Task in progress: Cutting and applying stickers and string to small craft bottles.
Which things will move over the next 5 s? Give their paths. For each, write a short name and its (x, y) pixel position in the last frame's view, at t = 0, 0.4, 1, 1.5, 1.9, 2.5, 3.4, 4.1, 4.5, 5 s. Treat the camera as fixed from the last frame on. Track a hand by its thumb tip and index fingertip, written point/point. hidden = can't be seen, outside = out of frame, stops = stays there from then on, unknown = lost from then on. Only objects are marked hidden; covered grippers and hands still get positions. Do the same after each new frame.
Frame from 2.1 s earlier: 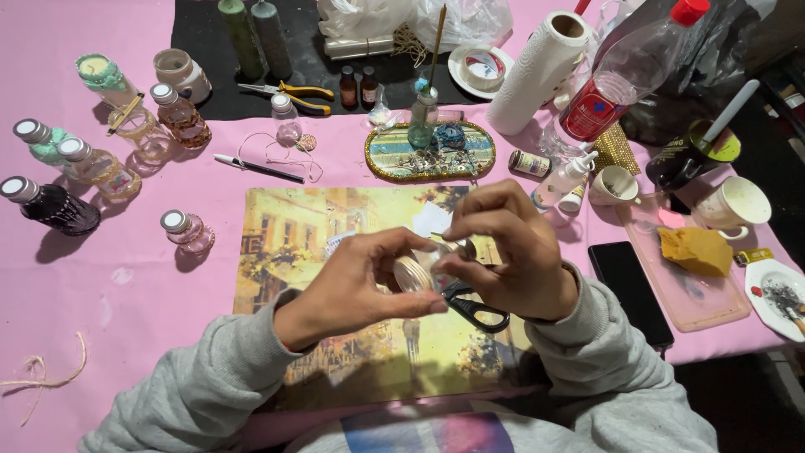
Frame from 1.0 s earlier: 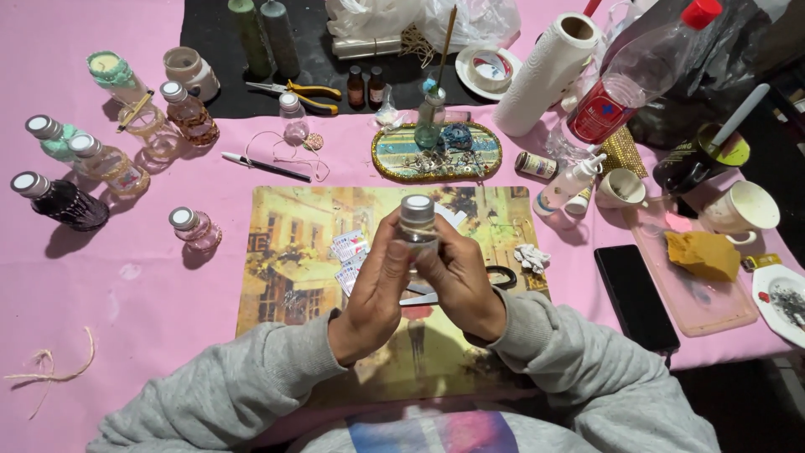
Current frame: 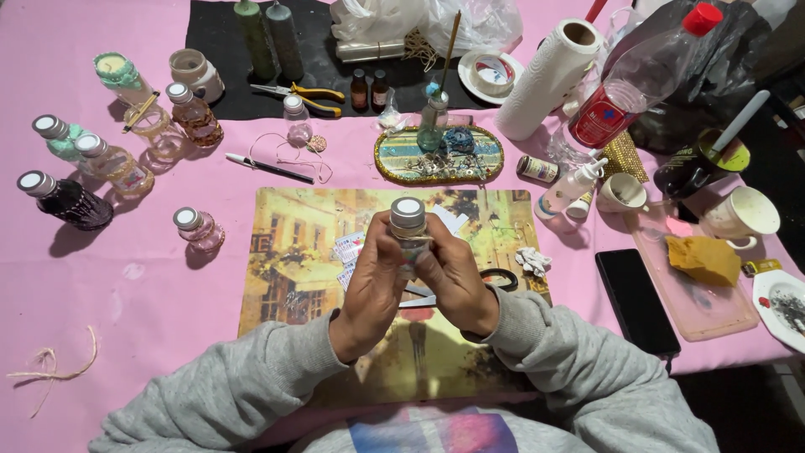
small clear bottle with silver cap, twine and colorful sticker: (407, 232) (404, 234) (411, 234) (393, 216) (398, 217) (409, 220) (405, 218) (418, 233) (433, 240) (438, 243)
left hand: (381, 242)/(415, 230) (370, 230)/(411, 217) (381, 228)/(415, 210) (352, 205)/(406, 206) (379, 219)/(412, 203) (403, 239)/(422, 211) (377, 209)/(414, 205) (388, 220)/(428, 222) (407, 225)/(434, 219) (454, 279)/(448, 229)
right hand: (421, 256)/(397, 227) (419, 256)/(392, 224) (435, 231)/(397, 219) (404, 246)/(393, 207) (420, 236)/(397, 203) (445, 225)/(397, 203) (451, 212)/(396, 188) (443, 196)/(410, 188) (441, 215)/(429, 201) (427, 221)/(436, 201)

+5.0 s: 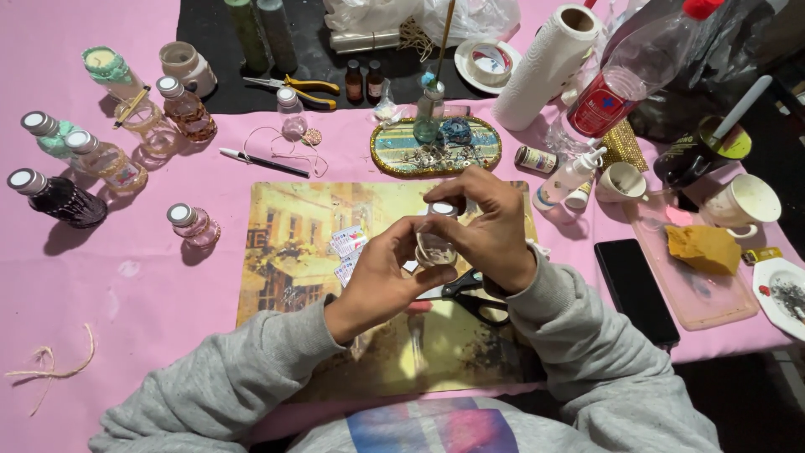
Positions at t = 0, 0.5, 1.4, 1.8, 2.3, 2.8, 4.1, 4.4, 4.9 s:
small clear bottle with silver cap, twine and colorful sticker: (436, 239) (399, 189) (411, 193) (411, 195) (427, 208) (423, 206) (417, 199) (389, 212) (393, 216)
small gray text label sticker: hidden hidden hidden (459, 171) (429, 226) (425, 226) (420, 209) (417, 220) (414, 232)
left hand: (452, 275)/(446, 226) (410, 223)/(419, 188) (416, 235)/(424, 186) (418, 241)/(421, 182) (429, 251)/(434, 196) (418, 230)/(430, 193) (421, 227)/(424, 191) (396, 229)/(388, 197) (438, 278)/(427, 192)
right hand: (425, 217)/(434, 197) (434, 237)/(436, 227) (407, 244)/(394, 234) (465, 177)/(459, 171) (451, 232)/(448, 214) (445, 227)/(446, 214) (444, 211)/(453, 194) (442, 221)/(437, 208) (439, 232)/(436, 218)

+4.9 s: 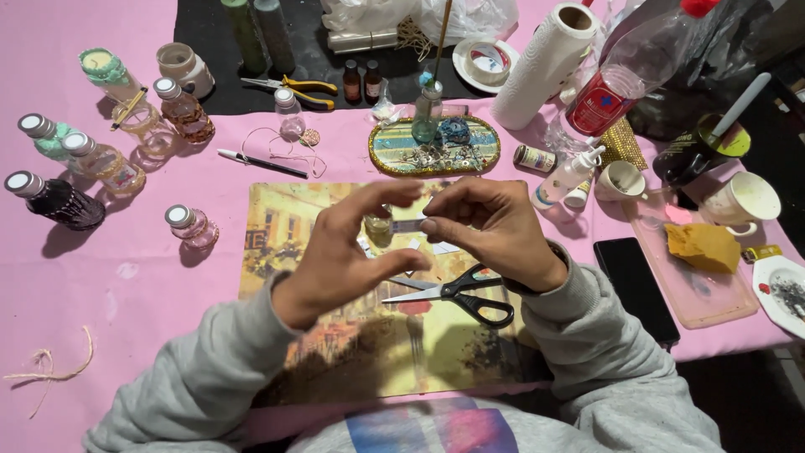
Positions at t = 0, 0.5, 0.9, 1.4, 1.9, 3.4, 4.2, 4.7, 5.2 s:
small gray text label sticker: (407, 226) (395, 237) (395, 237) (399, 246) stops
left hand: (433, 274)/(420, 186) (410, 238)/(413, 229) (408, 236)/(415, 229) (414, 246)/(419, 246) (414, 248)/(420, 248) stops
right hand: (433, 226)/(431, 212) (430, 240)/(427, 226) (432, 238)/(427, 223) (435, 247)/(431, 234) (434, 250)/(432, 234) stops

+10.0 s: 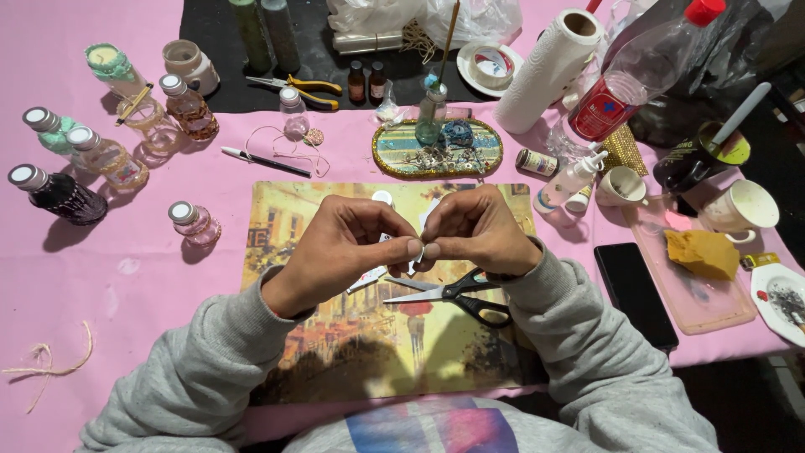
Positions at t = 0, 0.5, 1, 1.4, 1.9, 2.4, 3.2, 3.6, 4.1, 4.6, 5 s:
left hand: (412, 245)/(418, 244) (412, 247)/(418, 244) (412, 245)/(418, 245) (412, 245)/(418, 244) (412, 246)/(418, 245) (411, 245)/(417, 245) (412, 248)/(418, 247) (407, 229)/(414, 221) (409, 236)/(418, 232) stops
right hand: (431, 250)/(429, 238) (430, 249)/(430, 239) (431, 251)/(431, 239) (431, 251)/(431, 239) (432, 251)/(430, 238) (430, 252)/(430, 240) (431, 253)/(430, 241) (435, 228)/(435, 213) (434, 237)/(431, 225) stops

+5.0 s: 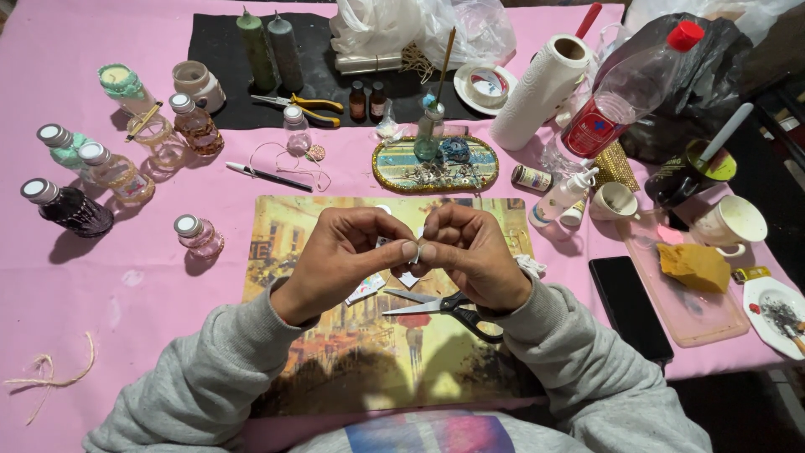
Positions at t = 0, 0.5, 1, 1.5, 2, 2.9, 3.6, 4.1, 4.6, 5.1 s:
small clear bottle with silver cap, twine and colorful sticker: (382, 209) (382, 209) (382, 209) (382, 209) (382, 209) (382, 209) (382, 209) (393, 213) (406, 215) (424, 218)
small gray text label sticker: (398, 248) (397, 250) (397, 253) (397, 254) (404, 250) (400, 248) (420, 235) (482, 158) (441, 184) (463, 161)
left hand: (407, 248)/(415, 245) (407, 251)/(416, 250) (407, 257)/(416, 255) (408, 258)/(414, 256) (417, 255)/(424, 250) (399, 231)/(416, 219) (400, 212)/(380, 178) (399, 229)/(389, 201) (404, 239)/(405, 194) (431, 272)/(422, 176)
right hand: (430, 250)/(427, 239) (429, 255)/(427, 241) (430, 260)/(426, 244) (428, 259)/(432, 245) (429, 254)/(452, 237) (447, 216)/(449, 208) (439, 230)/(443, 228) (480, 187)/(500, 163) (419, 260)/(455, 190) (429, 247)/(481, 172)

